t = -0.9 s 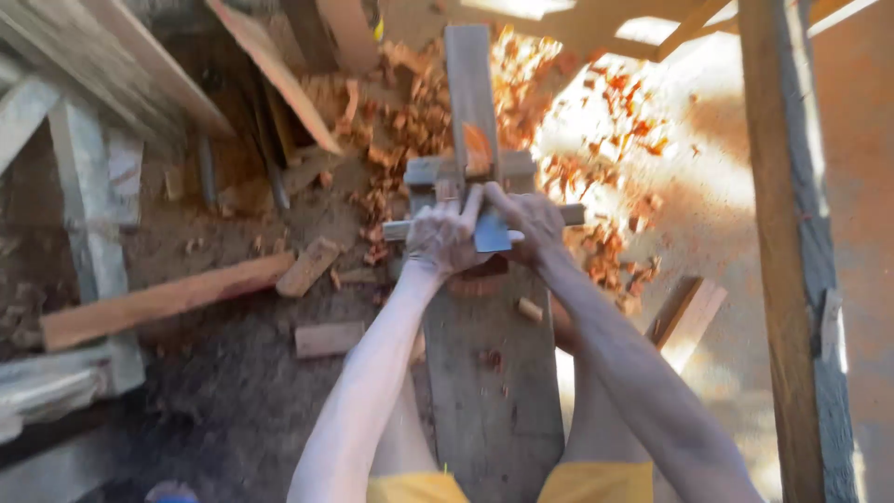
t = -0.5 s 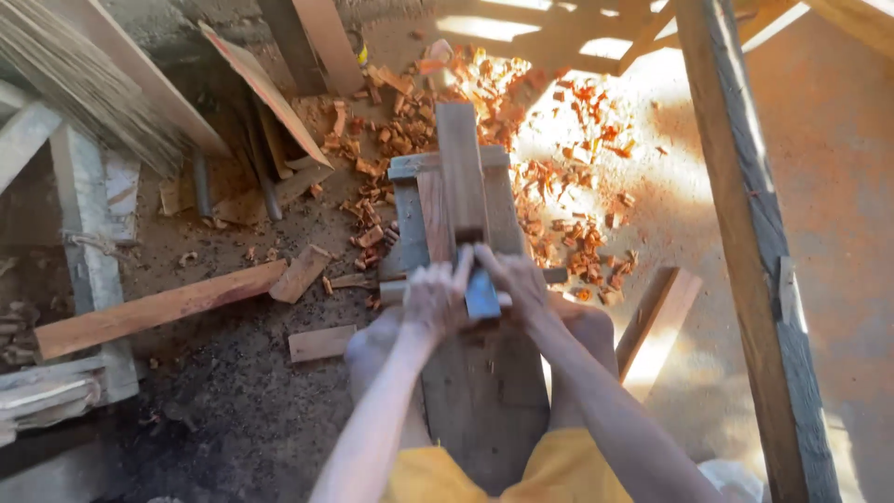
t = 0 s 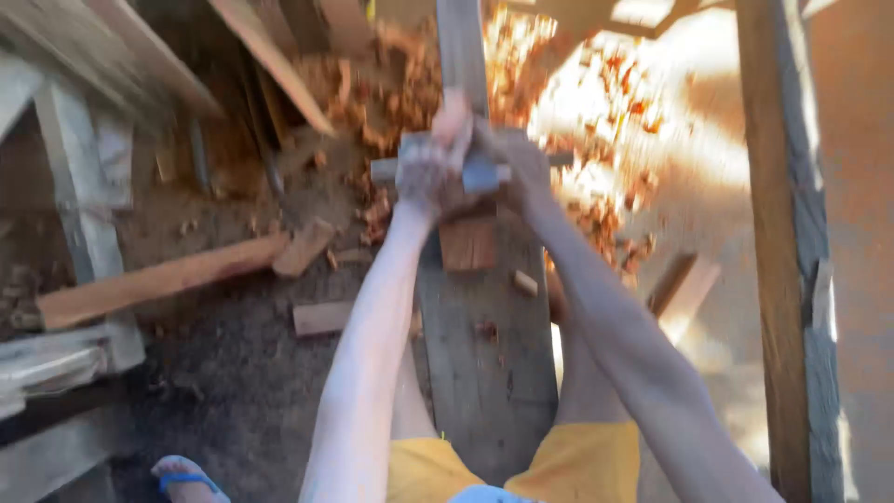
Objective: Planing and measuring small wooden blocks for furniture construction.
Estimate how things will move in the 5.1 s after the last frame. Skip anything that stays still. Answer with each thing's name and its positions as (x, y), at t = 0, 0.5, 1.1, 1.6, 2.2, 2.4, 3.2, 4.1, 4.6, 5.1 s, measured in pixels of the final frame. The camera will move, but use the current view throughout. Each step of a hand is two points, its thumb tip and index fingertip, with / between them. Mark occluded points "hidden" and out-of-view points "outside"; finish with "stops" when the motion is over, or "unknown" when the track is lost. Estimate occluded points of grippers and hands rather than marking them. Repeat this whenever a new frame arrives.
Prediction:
wooden hand plane with crossbar handle: (467, 119) (469, 296) (467, 232) (461, 157) (470, 319) (458, 237) (460, 293) (570, 443) outside outside
small reddish wooden block: (467, 224) (467, 224) (467, 224) (467, 224) (467, 224) (467, 224) (467, 224) (500, 281) (479, 393) outside
left hand: (492, 216)/(471, 163) (490, 349)/(464, 295) (504, 291)/(462, 231) (492, 230)/(460, 176) (499, 376)/(464, 318) (497, 308)/(455, 245) (484, 358)/(459, 304) (520, 260)/(473, 216) (408, 381)/(428, 318) (444, 421)/(505, 384)
right hand: (486, 205)/(480, 180) (492, 343)/(481, 301) (474, 281)/(478, 236) (468, 224)/(469, 190) (499, 338)/(481, 312) (481, 281)/(473, 249) (487, 346)/(473, 308) outside/(586, 461) outside outside

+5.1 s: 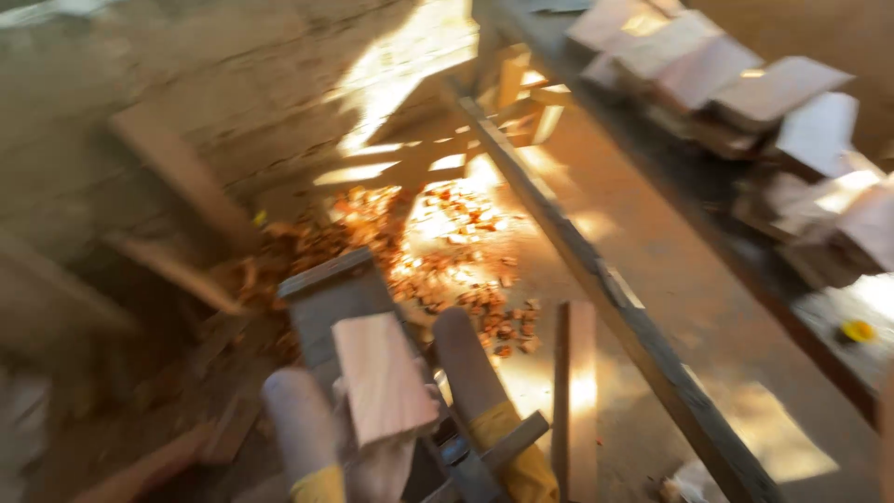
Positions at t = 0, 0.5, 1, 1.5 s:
small reddish wooden block: (381, 377) (347, 432) outside (296, 486)
metal try square with black handle: (647, 185) (456, 169) (256, 334) (248, 333)
left hand: (333, 429)/(381, 389) (323, 390)/(394, 338) (284, 430)/(370, 374) (279, 424)/(346, 356)
right hand: (710, 164)/(726, 141) (527, 200)/(519, 201) (373, 286)/(369, 288) (365, 293)/(363, 294)

